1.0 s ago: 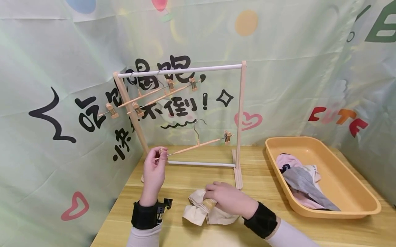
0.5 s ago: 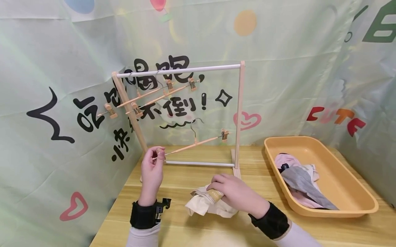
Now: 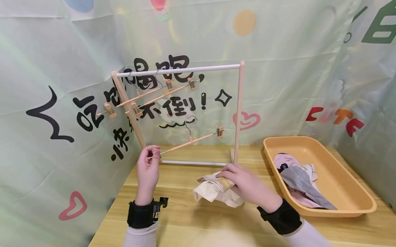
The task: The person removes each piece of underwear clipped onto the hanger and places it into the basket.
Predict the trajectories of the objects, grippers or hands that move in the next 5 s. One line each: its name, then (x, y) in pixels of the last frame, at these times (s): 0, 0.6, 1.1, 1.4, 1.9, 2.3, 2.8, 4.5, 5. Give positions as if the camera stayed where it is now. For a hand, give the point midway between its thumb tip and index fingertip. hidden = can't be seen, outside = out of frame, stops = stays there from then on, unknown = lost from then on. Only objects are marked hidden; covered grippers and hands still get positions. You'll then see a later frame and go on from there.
cream underwear: (218, 190) (238, 172) (270, 153) (286, 148) (302, 149) (310, 157) (318, 167) hidden (328, 182)
right hand: (229, 180) (249, 164) (279, 148) (292, 144) (308, 143) (318, 150) (320, 165) unknown

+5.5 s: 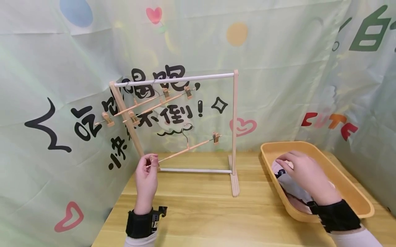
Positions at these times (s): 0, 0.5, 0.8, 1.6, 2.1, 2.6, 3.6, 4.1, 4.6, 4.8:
wooden clip hanger: (189, 148) (189, 149) (190, 149) (189, 148) (191, 149) (192, 148) (183, 123) (182, 113) (178, 108) (180, 104)
left hand: (159, 157) (160, 157) (161, 157) (162, 157) (164, 158) (166, 158) (157, 133) (156, 122) (154, 118) (155, 114)
right hand: (282, 163) (264, 166) (258, 167) (246, 173) (240, 177) (239, 177) (238, 179) (235, 178) stops

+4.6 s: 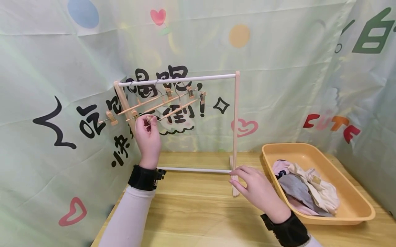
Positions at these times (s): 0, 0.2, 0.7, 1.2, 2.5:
wooden clip hanger: (180, 108) (182, 104) (182, 99) (182, 99) hidden
left hand: (156, 118) (157, 113) (160, 107) (160, 107) unknown

